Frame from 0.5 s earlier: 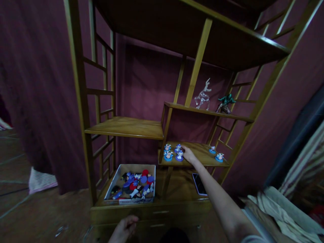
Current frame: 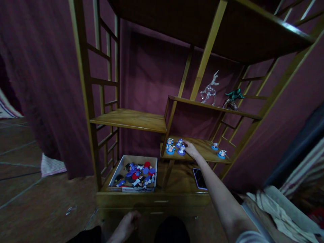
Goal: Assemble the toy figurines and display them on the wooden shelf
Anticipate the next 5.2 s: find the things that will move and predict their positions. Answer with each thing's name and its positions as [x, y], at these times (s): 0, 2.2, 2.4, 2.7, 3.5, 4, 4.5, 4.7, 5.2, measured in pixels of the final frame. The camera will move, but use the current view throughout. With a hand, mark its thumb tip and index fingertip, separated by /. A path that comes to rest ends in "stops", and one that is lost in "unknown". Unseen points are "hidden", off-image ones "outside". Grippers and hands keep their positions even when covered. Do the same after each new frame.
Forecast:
left hand: [141, 222]/[142, 220] [129, 177]/[130, 176] [127, 177]/[130, 176] [128, 177]/[130, 176] [135, 172]/[133, 172] [136, 169]/[136, 171] [135, 169]/[135, 172] [135, 169]/[134, 172] [136, 172]/[135, 172]
right hand: [181, 147]/[179, 142] [149, 179]/[146, 175] [148, 180]/[144, 179] [146, 181]/[143, 178] [141, 168]/[141, 168] [140, 168]/[141, 167] [137, 172]/[139, 169] stops

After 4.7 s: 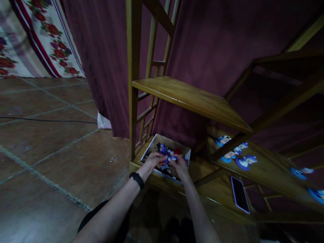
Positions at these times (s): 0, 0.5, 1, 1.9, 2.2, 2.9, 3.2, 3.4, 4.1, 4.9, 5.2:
purple and white figurine: [173, 159] [173, 159] [174, 157] [175, 159] [175, 166] [174, 212] [175, 216] [176, 215] [174, 222] [174, 218] [174, 221]
round purple figurine base: [167, 161] [168, 159] [169, 158] [169, 158] [171, 165] [171, 224] [174, 227] [176, 226] [173, 230] [172, 224] [172, 229]
left hand: [169, 157]/[167, 159] [170, 160]/[167, 158] [172, 160]/[170, 159] [172, 161]/[170, 159] [171, 168]/[170, 165] [171, 218]/[170, 213] [174, 220]/[174, 214] [177, 223]/[175, 215] [174, 229]/[173, 220] [171, 226]/[174, 215] [171, 226]/[170, 218]
right hand: [170, 160]/[171, 156] [171, 160]/[172, 156] [172, 159]/[173, 157] [173, 160]/[174, 156] [174, 169]/[173, 163] [176, 222]/[173, 212] [181, 227]/[178, 217] [182, 223]/[179, 216] [174, 229]/[177, 217] [179, 222]/[180, 213] [179, 221]/[179, 212]

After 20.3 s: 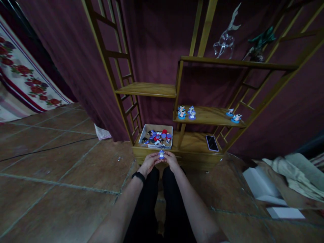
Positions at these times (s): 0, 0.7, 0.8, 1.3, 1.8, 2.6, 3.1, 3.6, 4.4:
purple and white figurine: [161, 154] [161, 153] [160, 153] [163, 154] [165, 154] [207, 108] [199, 109] stops
round purple figurine base: [161, 158] [161, 157] [160, 155] [160, 156] [163, 156] [204, 111] [197, 111] [199, 112] [200, 113]
right hand: [163, 154]/[162, 152] [162, 155]/[161, 153] [161, 155]/[161, 151] [164, 157]/[162, 150] [166, 157]/[164, 154] [206, 110]/[206, 109] [199, 111]/[198, 111] [200, 111]/[200, 110] [198, 113]/[201, 109]

